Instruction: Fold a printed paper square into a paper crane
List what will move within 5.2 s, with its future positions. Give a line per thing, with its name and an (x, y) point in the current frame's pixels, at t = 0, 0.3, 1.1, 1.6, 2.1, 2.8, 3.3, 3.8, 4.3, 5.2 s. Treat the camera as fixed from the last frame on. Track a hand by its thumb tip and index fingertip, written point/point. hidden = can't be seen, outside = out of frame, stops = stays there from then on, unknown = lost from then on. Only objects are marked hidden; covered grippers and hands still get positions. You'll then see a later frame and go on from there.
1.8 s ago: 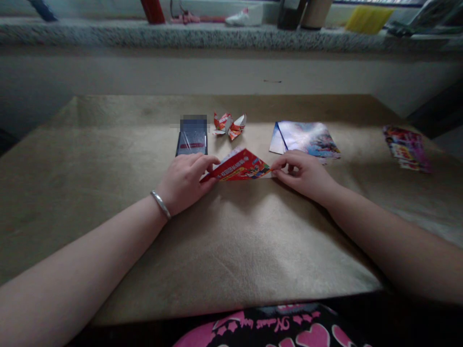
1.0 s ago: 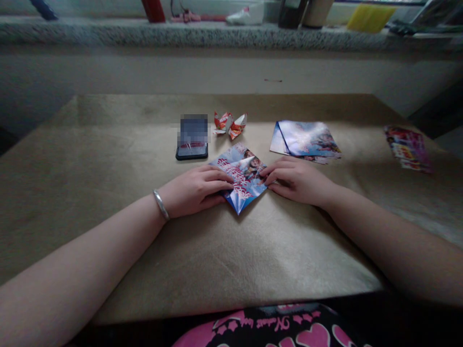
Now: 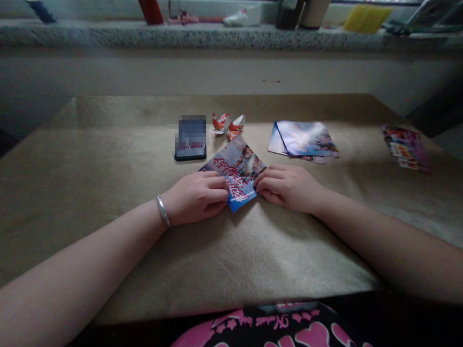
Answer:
partly folded colorful printed paper square: (235, 173) (235, 173) (234, 173) (231, 174) (231, 174) (230, 173) (232, 169) (230, 169) stops
left hand: (227, 200)/(223, 204) (228, 201)/(233, 198) (231, 201)/(218, 206) (228, 189)/(215, 198) (222, 183)/(214, 189) (218, 180)/(212, 183) (224, 192)/(230, 185) (223, 194)/(227, 187) (221, 192)/(229, 181) (221, 193)/(227, 183)
right hand: (261, 192)/(259, 194) (260, 191)/(257, 193) (258, 197)/(253, 199) (261, 190)/(257, 188) (261, 188)/(254, 188) (257, 185)/(249, 184) (260, 188)/(252, 185) (258, 188)/(248, 186) (256, 185)/(247, 182) (255, 188)/(242, 184)

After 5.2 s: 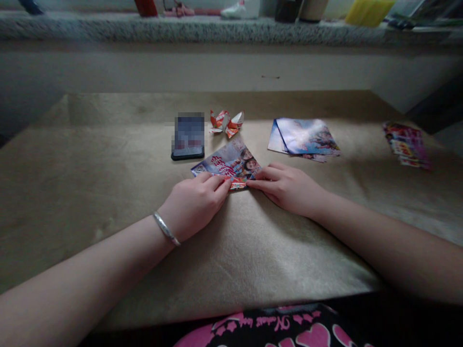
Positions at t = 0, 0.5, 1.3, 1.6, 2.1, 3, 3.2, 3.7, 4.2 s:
left hand: (224, 195)/(230, 184) (222, 193)/(231, 183) (226, 195)/(234, 183) (235, 199)/(236, 184) (238, 205)/(243, 185) (239, 209)/(244, 185) stops
right hand: (260, 189)/(247, 185) (260, 188)/(253, 188) (260, 186)/(254, 187) (260, 187)/(253, 188) (266, 185)/(259, 184) (266, 190)/(252, 191) (268, 189)/(255, 191) (278, 184)/(266, 190) (291, 181)/(277, 189)

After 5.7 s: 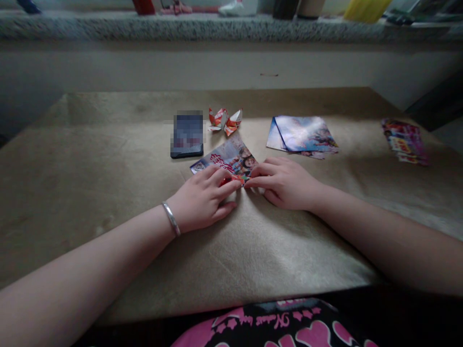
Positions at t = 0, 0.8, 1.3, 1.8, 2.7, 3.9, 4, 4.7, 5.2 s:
left hand: (235, 203)/(241, 186) (235, 202)/(245, 188) (229, 200)/(239, 191) (220, 196)/(233, 195) (210, 193)/(215, 201) (231, 187)/(227, 189) (235, 188)/(231, 189) (227, 187)/(225, 188) (225, 185)/(223, 187)
right hand: (262, 189)/(245, 187) (262, 189)/(245, 188) (264, 189)/(245, 189) (266, 189)/(248, 189) (271, 190)/(251, 190) (257, 186)/(255, 185) (256, 186)/(255, 187) (267, 183)/(266, 185) (284, 179)/(283, 181)

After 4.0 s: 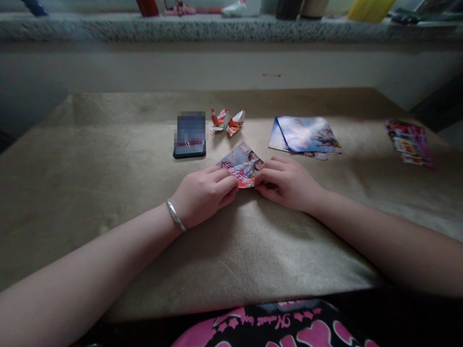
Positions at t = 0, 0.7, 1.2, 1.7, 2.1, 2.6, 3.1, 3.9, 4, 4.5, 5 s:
partly folded colorful printed paper square: (240, 167) (239, 168) (239, 167) (242, 166) (241, 163) (238, 160) (250, 167) (256, 162) (256, 163) (258, 182) (252, 180)
left hand: (237, 188)/(234, 189) (229, 186)/(227, 188) (227, 185)/(226, 187) (233, 185)/(232, 189) (248, 190)/(246, 189) (250, 189)/(243, 190) (234, 184)/(224, 187) (238, 189)/(245, 179) (237, 189)/(245, 180) (233, 185)/(233, 186) (255, 229)/(261, 192)
right hand: (258, 186)/(257, 187) (269, 183)/(268, 185) (286, 179)/(285, 181) (272, 186)/(266, 184) (268, 188)/(267, 188) (263, 187)/(263, 190) (278, 184)/(278, 189) (275, 184)/(266, 183) (283, 175)/(269, 178) (286, 173)/(276, 173) (280, 181)/(278, 181)

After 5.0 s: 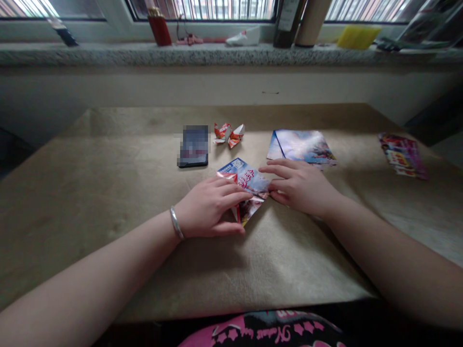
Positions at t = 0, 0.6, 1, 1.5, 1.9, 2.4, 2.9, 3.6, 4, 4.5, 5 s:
partly folded colorful printed paper square: (246, 190) (249, 176) (254, 179) (258, 181) (264, 178) (262, 180) (263, 177) (256, 172) (255, 175) stops
left hand: (247, 232)/(254, 200) (228, 203)/(248, 197) (229, 200)/(241, 198) (235, 199)/(239, 198) (235, 203)/(245, 192) (237, 201)/(245, 197) stops
right hand: (271, 190)/(269, 191) (271, 195)/(264, 197) (269, 196)/(265, 197) (272, 190)/(270, 192) (277, 182)/(277, 186) (272, 177)/(273, 180) (273, 175)/(276, 178) (248, 190)/(251, 190) (250, 185)/(255, 187) stops

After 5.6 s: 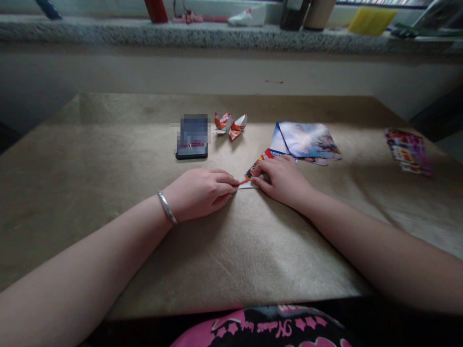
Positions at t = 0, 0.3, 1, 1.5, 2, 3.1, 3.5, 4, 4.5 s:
left hand: (231, 194)/(238, 193) (228, 193)/(234, 196) (230, 194)/(242, 186) (229, 193)/(237, 196) (231, 194)/(241, 191) (232, 197)/(243, 190) (226, 196)/(238, 194) (224, 196)/(233, 197) (221, 195)/(226, 201)

